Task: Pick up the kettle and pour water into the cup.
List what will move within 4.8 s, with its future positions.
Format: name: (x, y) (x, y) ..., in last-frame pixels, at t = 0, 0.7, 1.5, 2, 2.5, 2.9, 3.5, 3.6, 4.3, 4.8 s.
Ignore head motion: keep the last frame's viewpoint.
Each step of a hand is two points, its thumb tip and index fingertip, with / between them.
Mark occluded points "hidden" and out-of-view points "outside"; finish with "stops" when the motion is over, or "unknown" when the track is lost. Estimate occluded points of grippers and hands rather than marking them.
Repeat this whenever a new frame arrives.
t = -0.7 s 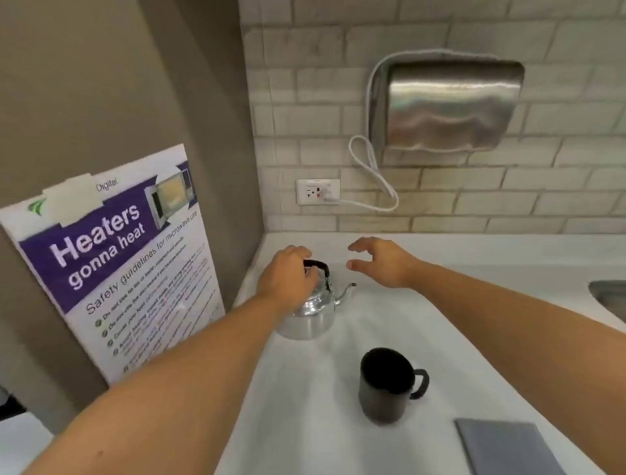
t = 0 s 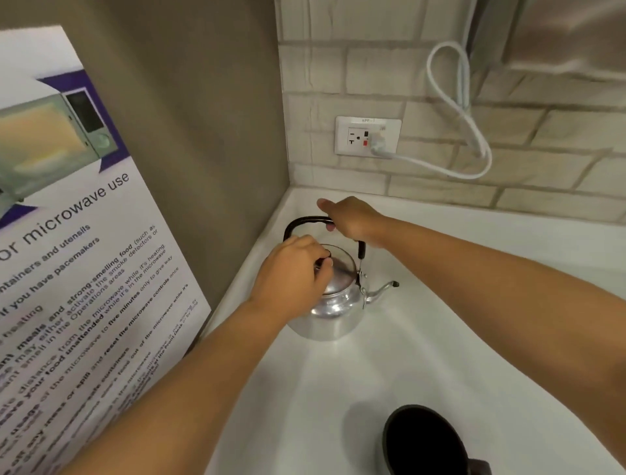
silver kettle with black handle: (329, 299) (310, 289) (275, 465) (283, 464) (272, 445) (267, 424) (271, 420) (273, 419) (303, 421) (297, 396)
left hand: (327, 256)/(328, 253) (268, 161)/(277, 203) (254, 271)/(240, 333) (314, 295)/(295, 360) (331, 283)/(317, 338) (343, 268)/(332, 309) (357, 266)/(345, 313) (360, 269)/(350, 310) (326, 282)/(301, 337) (263, 255)/(249, 304)
right hand: (318, 200)/(327, 233) (317, 143)/(327, 192) (495, 463)/outside (487, 465)/outside (492, 464)/outside (495, 466)/outside (494, 464)/outside (495, 464)/outside (495, 463)/outside (521, 400)/(509, 426)

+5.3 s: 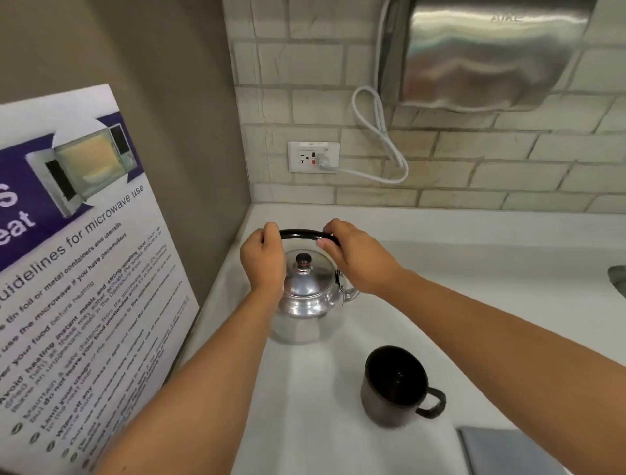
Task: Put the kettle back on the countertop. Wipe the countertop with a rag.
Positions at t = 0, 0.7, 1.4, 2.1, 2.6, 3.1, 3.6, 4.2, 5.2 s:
folded gray rag: (509, 454) (509, 454) (509, 454) outside (445, 344) outside (477, 398) outside (300, 365)
left hand: (270, 230)/(272, 248) (275, 226)/(278, 228) (279, 237)/(283, 252) (318, 424)/(301, 380) (320, 432)/(299, 382) (321, 433)/(301, 382) (320, 433)/(299, 381) outside/(358, 463) (316, 400)/(322, 364)
right hand: (319, 239)/(326, 240) (318, 228)/(318, 232) (317, 238)/(323, 248) outside/(499, 438) (438, 359)/(438, 329) outside/(433, 465) (470, 418)/(478, 381) outside (437, 458)/(447, 414)

